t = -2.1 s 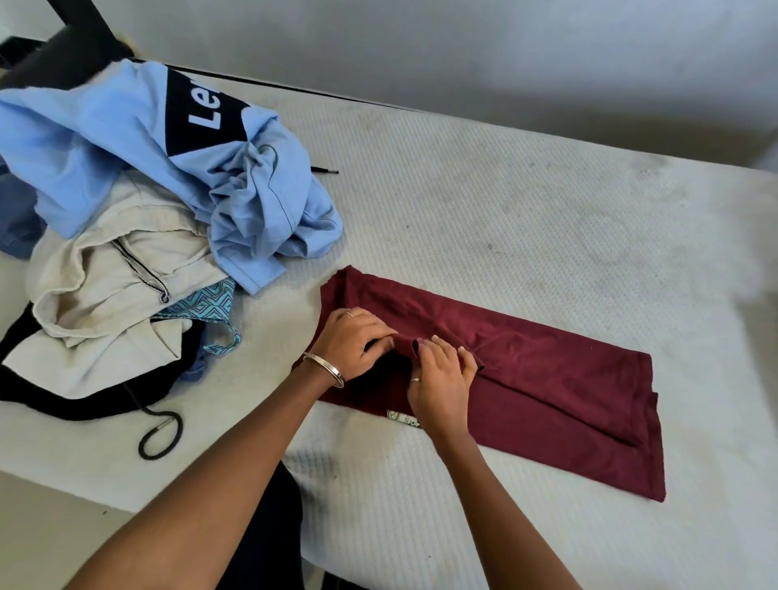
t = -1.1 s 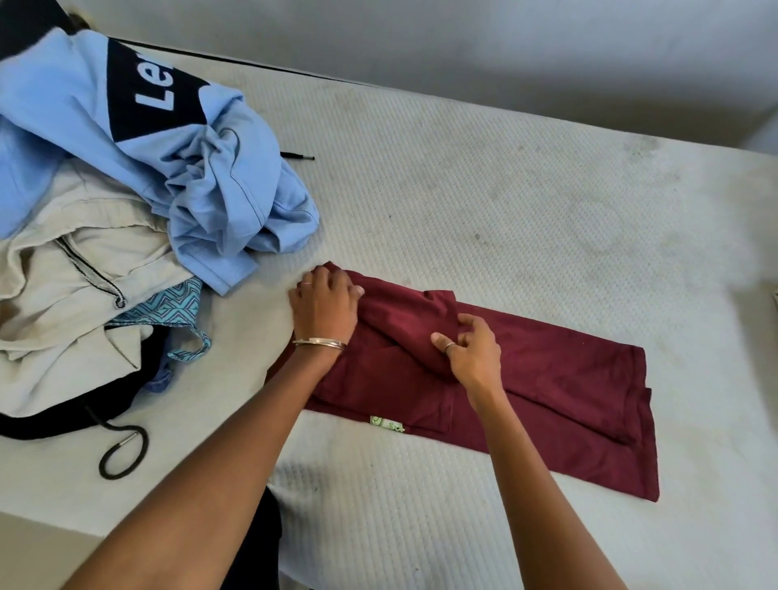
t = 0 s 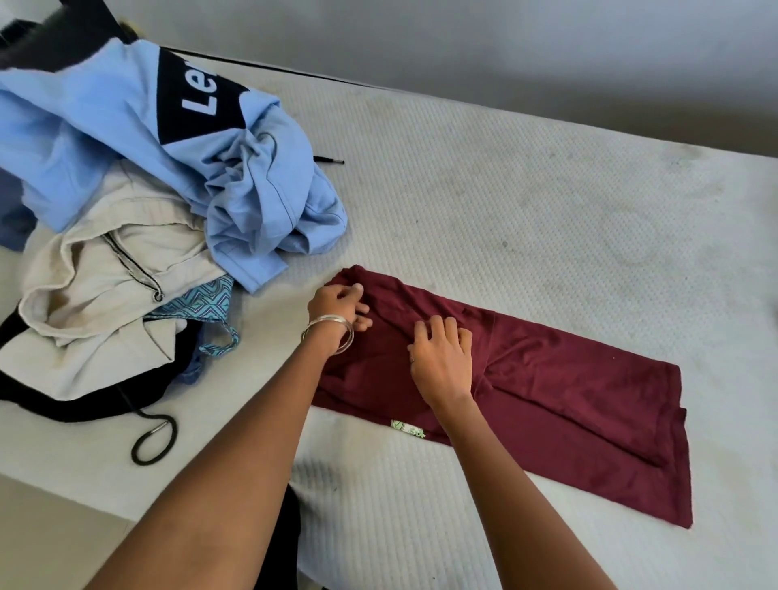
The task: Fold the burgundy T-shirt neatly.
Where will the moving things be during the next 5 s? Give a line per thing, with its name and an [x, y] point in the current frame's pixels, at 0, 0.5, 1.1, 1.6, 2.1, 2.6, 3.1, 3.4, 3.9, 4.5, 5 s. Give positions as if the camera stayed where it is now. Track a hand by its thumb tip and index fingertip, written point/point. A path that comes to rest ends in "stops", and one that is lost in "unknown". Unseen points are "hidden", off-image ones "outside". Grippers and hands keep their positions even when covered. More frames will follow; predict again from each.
burgundy T-shirt: [498, 395] [497, 387] [503, 390] [525, 394] [530, 401] [558, 411] [517, 400] [412, 365] [395, 358] [428, 332] [522, 438]
left hand: [361, 286]/[361, 299] [357, 283]/[332, 276] [445, 377]/[497, 346] [453, 385]/[508, 353] [466, 396]/[525, 387] [681, 381]/[625, 400] [521, 312]/[528, 314] [338, 311]/[339, 301] [314, 338]/[312, 306] [383, 286]/[434, 296] [461, 432]/[431, 396]
right hand: [421, 357]/[424, 339] [443, 342]/[443, 333] [666, 409]/[687, 409] [680, 422]/[683, 412] [645, 410]/[669, 437] [654, 434]/[630, 421] [620, 407]/[603, 398] [493, 360]/[489, 368] [457, 347]/[472, 354] [459, 344]/[462, 321] [500, 482]/[506, 460]

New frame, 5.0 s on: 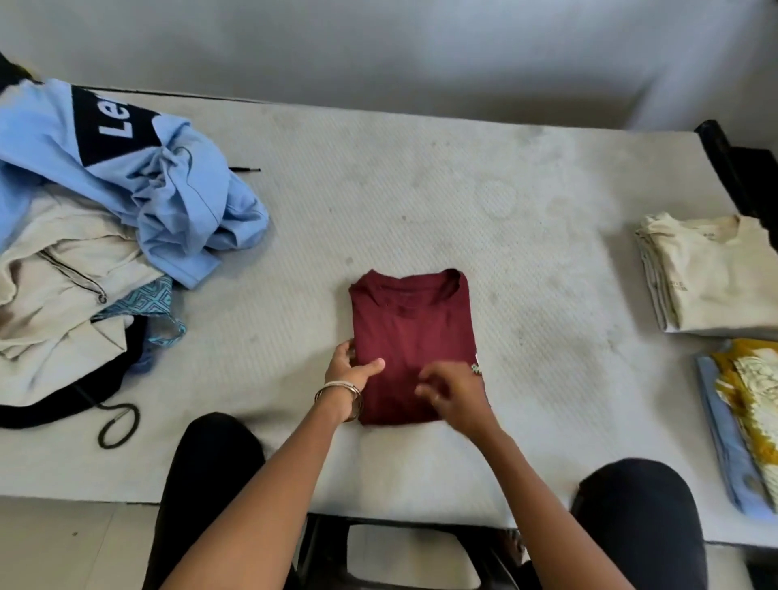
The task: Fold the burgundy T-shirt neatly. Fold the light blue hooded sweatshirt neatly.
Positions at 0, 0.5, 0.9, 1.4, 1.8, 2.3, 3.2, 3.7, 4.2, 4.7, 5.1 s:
burgundy T-shirt: [411, 343] [420, 365] [570, 362] outside [748, 276] [762, 277] [759, 300] stops
light blue hooded sweatshirt: [140, 176] [140, 176] [140, 176] [140, 176] [140, 176] [140, 176] [140, 176] [131, 179] [268, 162] [457, 144] [500, 103]
left hand: [385, 370]/[361, 351] [390, 363]/[382, 348] [539, 332]/[529, 311] [746, 239]/[729, 221] [699, 312]/[691, 254] [660, 311]/[662, 293] [184, 274]/[190, 259] [211, 198]/[183, 190] outside [452, 246]/[394, 150] [256, 53]/[260, 50]
right hand: [417, 397]/[421, 381] [467, 390]/[468, 383] [616, 360]/[614, 335] outside outside [717, 328]/[722, 308] [327, 289]/[304, 272] [246, 246]/[252, 215] [233, 178]/[265, 166] outside unknown

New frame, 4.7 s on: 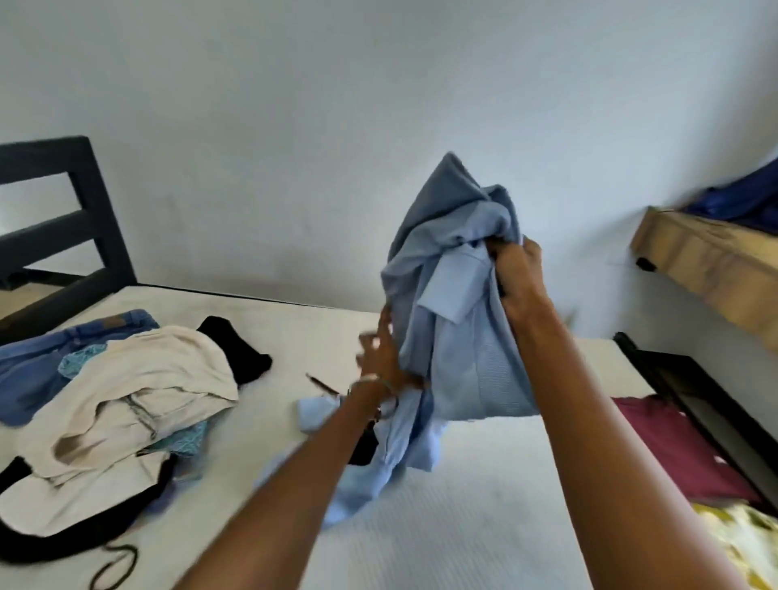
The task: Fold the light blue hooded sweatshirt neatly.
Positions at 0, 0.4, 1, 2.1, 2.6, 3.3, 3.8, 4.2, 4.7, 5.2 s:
light blue hooded sweatshirt: [438, 335] [463, 313] [401, 479] [403, 490] [398, 461] [394, 500] [395, 503] [421, 393] [396, 318] [417, 480]
left hand: [432, 392]/[398, 335] [345, 296]/[342, 291] [396, 442]/[401, 414] [354, 510]/[358, 495] [356, 479]/[359, 460] [342, 557]/[312, 546] [313, 474]/[301, 467] [336, 298]/[357, 301] [326, 298]/[313, 264] [313, 542]/[306, 522]

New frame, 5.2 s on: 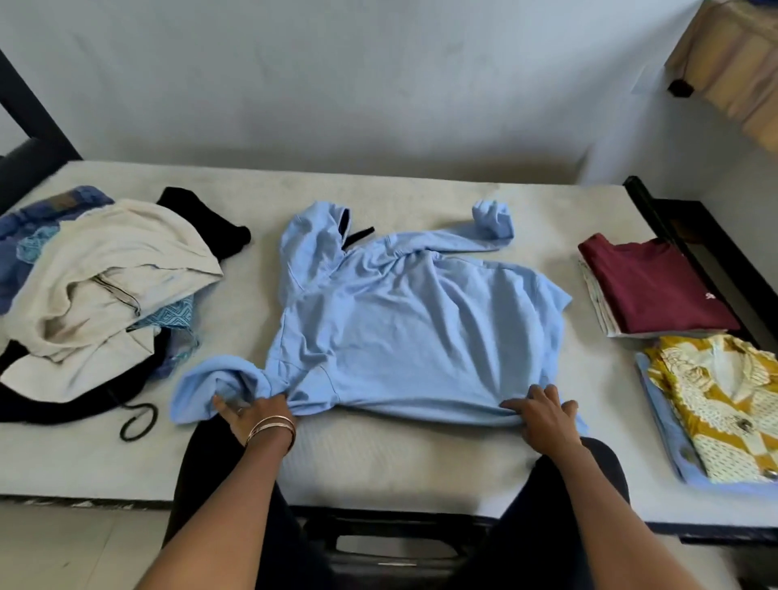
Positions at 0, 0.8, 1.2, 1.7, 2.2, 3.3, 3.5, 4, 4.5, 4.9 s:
light blue hooded sweatshirt: [407, 335] [426, 337] [427, 338] [427, 338] [417, 337] [427, 317] [428, 308] [419, 310] [434, 313] [431, 311]
left hand: [308, 390]/[301, 376] [327, 388]/[327, 381] [315, 376]/[288, 373] [311, 383]/[290, 379] [255, 374]/[246, 370] [312, 334]/[316, 319] [338, 276]/[341, 279] [340, 347]/[331, 358] [335, 342]/[311, 341] [342, 291]/[320, 304]
right hand: [535, 420]/[502, 398] [594, 436]/[580, 434] [455, 439]/[442, 414] [412, 400]/[411, 395] [390, 431]/[402, 402] [549, 392]/[573, 398] [551, 353]/[570, 355] [547, 387]/[555, 401] [563, 390]/[600, 387] [495, 363]/[495, 362]

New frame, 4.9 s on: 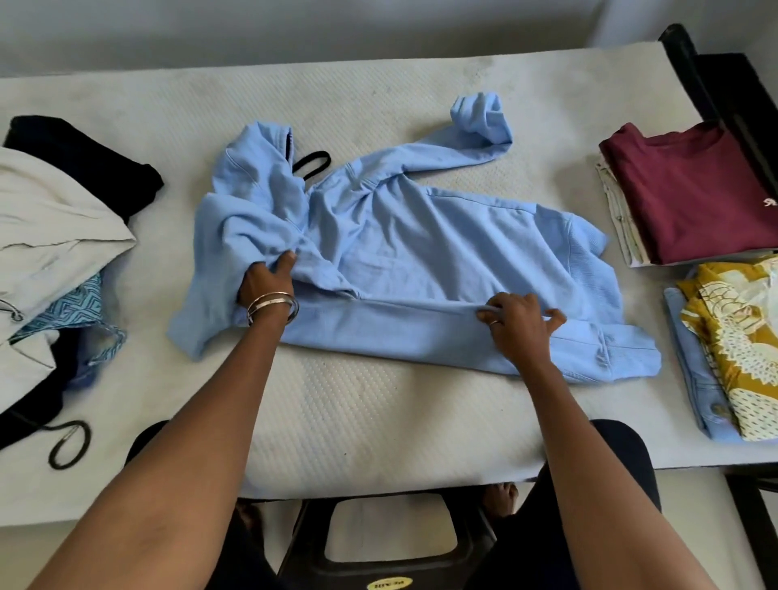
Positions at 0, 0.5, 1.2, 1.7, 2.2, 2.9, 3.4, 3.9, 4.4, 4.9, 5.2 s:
light blue hooded sweatshirt: [407, 262] [411, 264] [424, 260] [419, 266] [410, 273] [418, 270] [416, 270] [416, 268] [415, 278] [407, 280] [409, 279]
left hand: [286, 250]/[263, 267] [360, 347]/[350, 322] [402, 345]/[405, 313] [276, 310]/[242, 280] [227, 250]/[214, 279] [324, 316]/[323, 326] [308, 312]/[293, 309] [304, 301]/[289, 309] [301, 330]/[278, 327] [389, 334]/[397, 305] [440, 288]/[449, 231]
right hand: [491, 317]/[491, 316] [485, 345]/[501, 320] [485, 341]/[495, 307] [450, 328]/[464, 300] [332, 321]/[341, 308] [612, 313]/[587, 338] [613, 362]/[633, 359] [571, 339]/[576, 348] [585, 341]/[643, 362] [551, 313]/[566, 307] [591, 251]/[618, 258]

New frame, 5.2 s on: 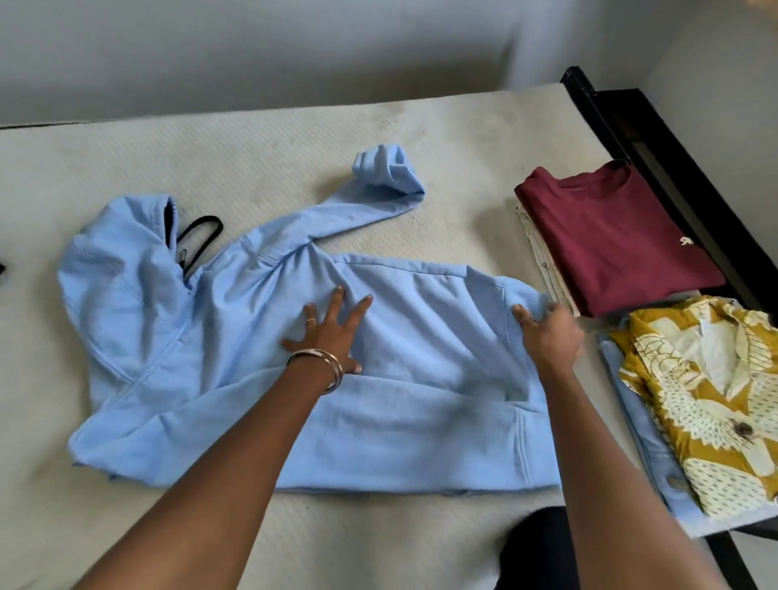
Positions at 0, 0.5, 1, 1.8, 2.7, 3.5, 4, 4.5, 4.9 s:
light blue hooded sweatshirt: [322, 359] [334, 351] [331, 358] [345, 355] [327, 381] [311, 381] [283, 397] [322, 391] [328, 373]
left hand: [359, 366]/[363, 299] [367, 371]/[373, 280] [364, 374]/[365, 273] [297, 247]/[293, 241] [325, 410]/[330, 376] [262, 330]/[271, 309] [117, 295]/[147, 297] [160, 272]/[184, 264] [304, 415]/[299, 362]
right hand: [518, 307]/[548, 311] [556, 283]/[556, 268] [504, 263]/[516, 272] [541, 296]/[551, 286] [450, 392]/[457, 346] [334, 321]/[316, 290] [337, 370]/[352, 330] [462, 328]/[473, 329] [527, 347]/[546, 376]

